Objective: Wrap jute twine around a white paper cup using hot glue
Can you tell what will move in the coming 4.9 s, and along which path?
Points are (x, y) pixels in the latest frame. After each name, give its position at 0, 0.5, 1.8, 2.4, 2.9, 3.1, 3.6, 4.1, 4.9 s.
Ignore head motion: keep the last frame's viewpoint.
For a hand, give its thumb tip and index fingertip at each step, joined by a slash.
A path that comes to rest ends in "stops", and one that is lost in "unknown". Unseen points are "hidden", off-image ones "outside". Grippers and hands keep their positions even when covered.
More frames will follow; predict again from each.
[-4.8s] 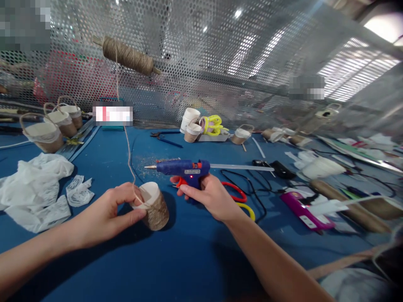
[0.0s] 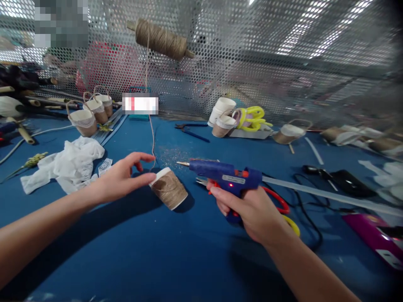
twine-wrapped paper cup: (169, 189) (172, 188) (170, 180) stops
blue hot glue gun: (229, 180) (224, 182) (219, 200) (219, 203) (220, 201) (220, 201) (218, 205) (220, 201) (221, 198)
left hand: (154, 173)/(153, 161) (166, 189)/(164, 189) (161, 188)/(162, 186) stops
right hand: (210, 187)/(208, 190) (206, 187)/(201, 192) (204, 203)/(205, 204) (205, 207)/(205, 207) (208, 202)/(210, 208) (207, 204)/(209, 210) (205, 205)/(208, 212) (208, 201)/(211, 214) (207, 200)/(211, 208)

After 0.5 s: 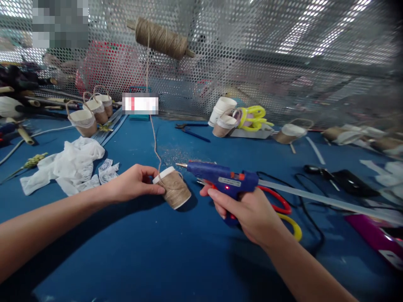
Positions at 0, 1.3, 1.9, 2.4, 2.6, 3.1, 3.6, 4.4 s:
twine-wrapped paper cup: (173, 188) (170, 180) stops
blue hot glue gun: (225, 182) (221, 200) (221, 204) (222, 202) (222, 201) (220, 205) (222, 201) (222, 199)
right hand: (207, 187)/(202, 193) (206, 203)/(206, 204) (206, 208)/(206, 207) (209, 202)/(211, 209) (209, 205)/(210, 210) (206, 206)/(209, 212) (209, 201)/(213, 215) (208, 201)/(212, 208)

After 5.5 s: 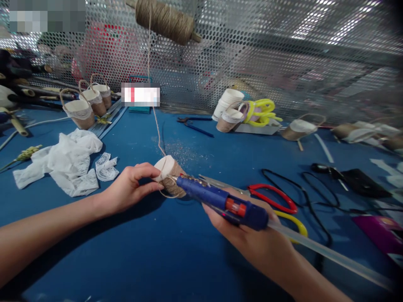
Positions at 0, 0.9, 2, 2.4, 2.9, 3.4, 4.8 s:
twine-wrapped paper cup: (171, 177) (171, 178) (173, 179) (173, 179) (172, 179) (171, 179) (181, 198)
blue hot glue gun: (224, 204) (221, 206) (230, 197) (229, 196) (237, 152) (214, 151) (217, 160)
jute twine strand: (159, 143) (157, 143) (158, 144) (156, 144) (155, 142) (153, 141) (169, 148)
left hand: (162, 185)/(163, 185) (162, 185)/(162, 184) (161, 186)/(162, 186) (161, 186)/(162, 187) (160, 186)/(161, 185) (159, 186)/(160, 186) (167, 204)/(169, 202)
right hand: (211, 201)/(216, 216) (210, 202)/(212, 214) (213, 198)/(212, 201) (214, 204)/(209, 203) (225, 160)/(227, 167) (214, 152)/(218, 158) (190, 170)/(192, 168)

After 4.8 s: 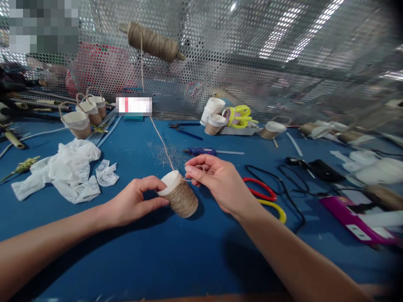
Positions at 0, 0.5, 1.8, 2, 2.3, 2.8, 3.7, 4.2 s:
twine-wrapped paper cup: (179, 195) (180, 198) (180, 215) (180, 215) (180, 216) (179, 215) (178, 216) (178, 212)
jute twine strand: (166, 151) (168, 152) (171, 160) stops
left hand: (168, 200)/(169, 199) (169, 202)/(171, 202) (164, 201)/(166, 207) (163, 203)/(164, 209) (162, 203)/(163, 211) (162, 205)/(161, 211) (160, 205)/(159, 212) (178, 208)/(171, 212)
right hand: (185, 168)/(187, 167) (184, 171)/(186, 170) (175, 182)/(181, 191) (173, 183)/(180, 192) (174, 183)/(179, 193) (173, 185)/(179, 193) (171, 185)/(178, 193) (178, 180)/(179, 189)

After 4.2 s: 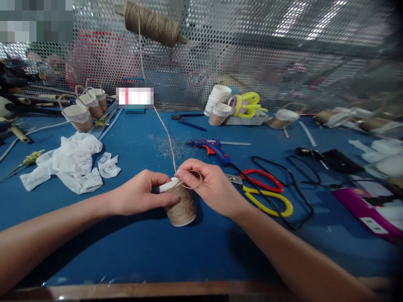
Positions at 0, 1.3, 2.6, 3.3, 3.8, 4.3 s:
twine-wrapped paper cup: (179, 202) (178, 193) hidden (183, 186) (178, 175) (175, 173)
blue hot glue gun: (212, 148) (212, 148) (212, 148) (212, 142) (236, 165) (224, 186)
jute twine strand: (172, 149) (166, 148) (130, 139) (148, 148) (147, 142) (146, 143)
right hand: (178, 171)/(180, 180) (181, 165)/(187, 176) (130, 176)/(126, 179) (214, 150)/(217, 144) (216, 177)/(212, 179) (208, 190)/(207, 188)

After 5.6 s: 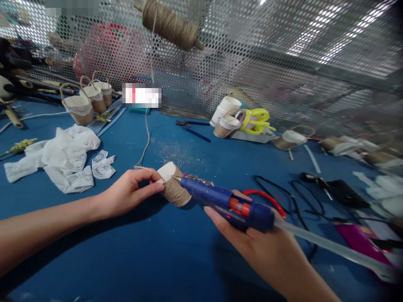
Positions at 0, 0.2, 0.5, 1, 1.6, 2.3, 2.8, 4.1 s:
blue hot glue gun: (229, 206) (230, 205) (226, 208) (225, 211) (231, 202) (230, 199) (232, 198) (230, 203)
right hand: (212, 205)/(206, 201) (211, 207)/(205, 199) (209, 208)/(206, 207) (211, 208)/(209, 213) (217, 208)/(203, 200) (218, 206)/(205, 204) (218, 202)/(208, 206) (213, 212)/(213, 210)

